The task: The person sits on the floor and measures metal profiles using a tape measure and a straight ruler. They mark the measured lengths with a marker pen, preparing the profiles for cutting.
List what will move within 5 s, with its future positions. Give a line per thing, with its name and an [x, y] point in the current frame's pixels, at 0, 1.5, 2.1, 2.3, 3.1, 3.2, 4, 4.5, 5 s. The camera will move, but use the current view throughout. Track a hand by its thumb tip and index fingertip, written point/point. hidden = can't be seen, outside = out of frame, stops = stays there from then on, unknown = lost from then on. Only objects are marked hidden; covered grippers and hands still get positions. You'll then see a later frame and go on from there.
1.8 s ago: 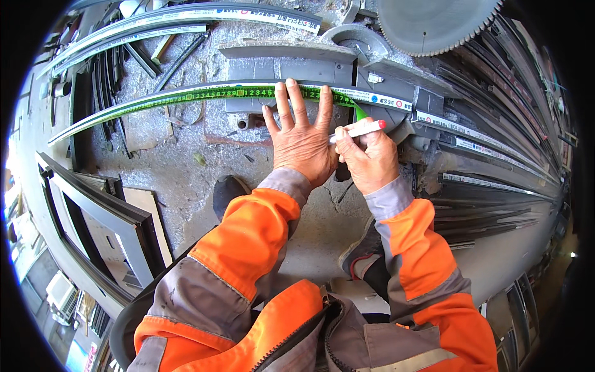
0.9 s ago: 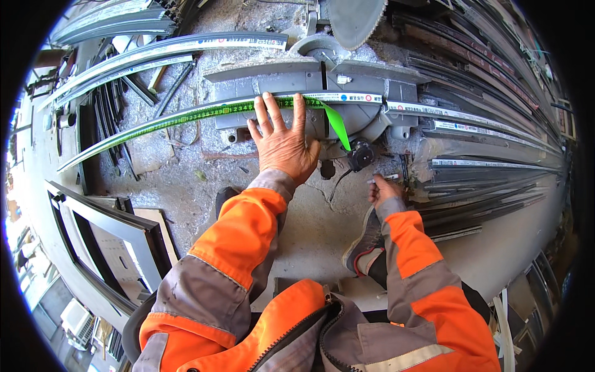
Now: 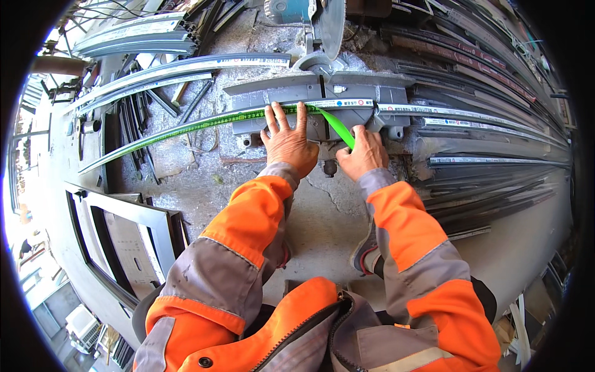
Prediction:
black tape measure with green blade: [357, 152] [370, 128] [372, 160] [364, 175] [392, 214] [393, 210] [382, 212] [392, 202] [383, 198]
left hand: [309, 145]/[299, 102] [308, 143]/[301, 102] [285, 143]/[275, 127] [269, 160]/[255, 153] [233, 181]/[216, 178] [232, 180]/[215, 176] [211, 170]/[195, 172] [215, 174]/[198, 174] [226, 179]/[207, 178]
right hand: [347, 148]/[356, 130] [357, 118]/[366, 118] [352, 152]/[355, 149] [344, 180]/[345, 164] [380, 214]/[392, 200] [382, 209]/[393, 194] [369, 215]/[380, 196] [380, 201]/[394, 186] [372, 195]/[380, 184]

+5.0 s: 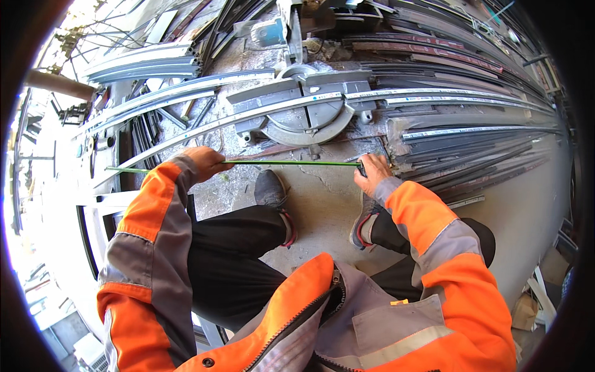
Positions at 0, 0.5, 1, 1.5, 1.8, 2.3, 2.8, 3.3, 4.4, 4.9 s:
black tape measure with green blade: [363, 168] [347, 172] [345, 176] [339, 182] [329, 188] [322, 189] [311, 190] [319, 188] [316, 172] [316, 172]
long metal profile with white printed film: [217, 124] [217, 124] [217, 124] [217, 124] [217, 124] [217, 124] [217, 124] [217, 124] [241, 129] [242, 126]
left hand: [231, 166]/[216, 170] [243, 168]/[229, 170] [243, 169]/[231, 170] [256, 182]/[247, 182] [264, 193]/[256, 193] [267, 198]/[259, 199] [273, 195]/[268, 195] [235, 135]/[233, 131] [219, 128]/[209, 139] [217, 127]/[208, 138]
right hand: [356, 172]/[361, 162] [344, 176]/[350, 169] [341, 181]/[349, 175] [332, 189]/[342, 183] [324, 195]/[333, 188] [318, 194]/[324, 190] [308, 196]/[314, 191] [312, 191]/[320, 182] [325, 108]/[327, 120] [325, 98]/[324, 109]

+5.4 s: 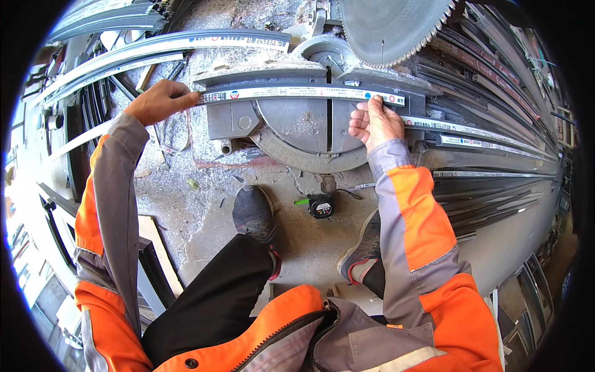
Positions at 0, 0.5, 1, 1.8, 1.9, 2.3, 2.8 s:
long metal profile with white printed film: [232, 94] [242, 87] [246, 86] stops
left hand: [200, 97]/[183, 109] [214, 91]/[196, 98] [221, 89]/[204, 91] [215, 92]/[198, 97] stops

